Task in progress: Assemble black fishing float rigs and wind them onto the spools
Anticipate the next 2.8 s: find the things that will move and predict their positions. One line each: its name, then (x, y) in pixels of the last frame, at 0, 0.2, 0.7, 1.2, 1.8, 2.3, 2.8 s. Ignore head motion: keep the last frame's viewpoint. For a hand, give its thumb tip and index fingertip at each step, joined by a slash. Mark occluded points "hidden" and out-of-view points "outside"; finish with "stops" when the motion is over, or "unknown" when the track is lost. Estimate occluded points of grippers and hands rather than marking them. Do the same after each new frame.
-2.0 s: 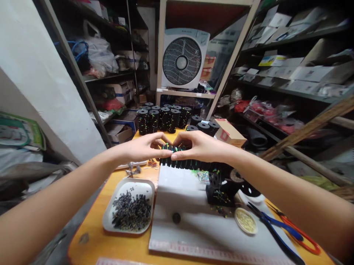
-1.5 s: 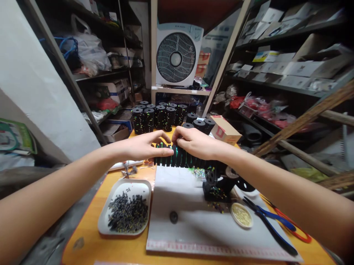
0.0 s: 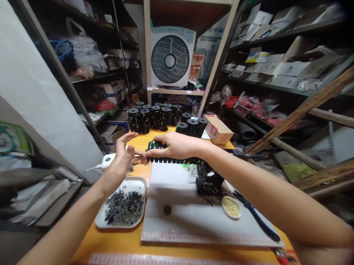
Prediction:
stack of black spools with green floats: (169, 155) (164, 155) (163, 148) (161, 148) stops

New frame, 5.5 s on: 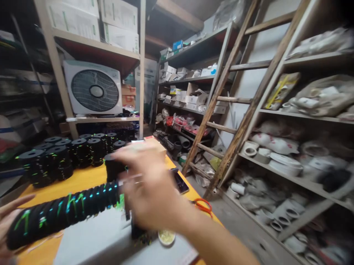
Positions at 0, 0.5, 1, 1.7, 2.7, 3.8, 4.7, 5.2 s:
stack of black spools with green floats: hidden hidden (69, 205) (71, 210) (74, 208) (80, 206) (79, 206) (75, 209)

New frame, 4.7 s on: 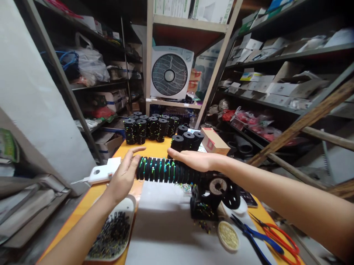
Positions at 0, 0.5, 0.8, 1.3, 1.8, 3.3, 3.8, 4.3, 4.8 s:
left hand: (139, 158)/(143, 149) (136, 159)/(141, 151) (132, 155)/(140, 146) (159, 188)/(157, 173) (150, 184)/(147, 200) (130, 165)/(156, 165) (169, 189)/(172, 197) (170, 194)/(166, 215) (166, 191)/(168, 195)
right hand: (168, 150)/(172, 173) (167, 153)/(185, 173) (165, 168)/(177, 170) (212, 231)/(203, 219) (183, 237)/(176, 233) (146, 201)/(143, 219) (148, 212)/(141, 225) (182, 213)/(177, 200) (171, 200)/(170, 215)

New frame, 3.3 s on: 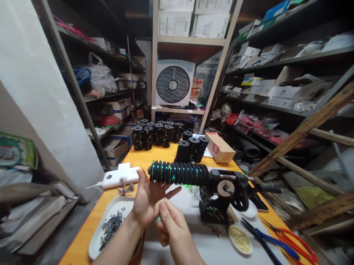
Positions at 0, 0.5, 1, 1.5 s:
left hand: (143, 168)/(167, 168) (181, 190)/(183, 197) (182, 194)/(179, 213) (178, 192)/(179, 197)
right hand: (161, 200)/(158, 218) (162, 212)/(155, 225) (194, 213)/(187, 201) (183, 201)/(182, 216)

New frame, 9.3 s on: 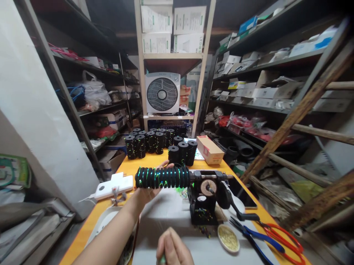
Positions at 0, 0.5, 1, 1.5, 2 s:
small green-handled tool: hidden hidden (173, 246) outside outside

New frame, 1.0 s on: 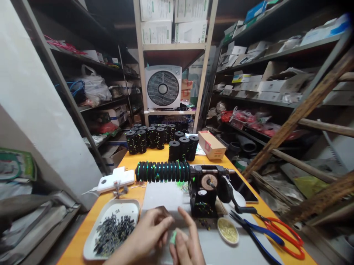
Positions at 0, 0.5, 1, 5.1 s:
small green-handled tool: (173, 238) (173, 262) (173, 261) outside
left hand: (176, 216)/(172, 228) (161, 199)/(166, 196) (168, 219)/(175, 224) (120, 185)/(128, 174)
right hand: (180, 228)/(180, 208) (172, 234)/(169, 258) (172, 234)/(171, 259) (160, 241)/outside

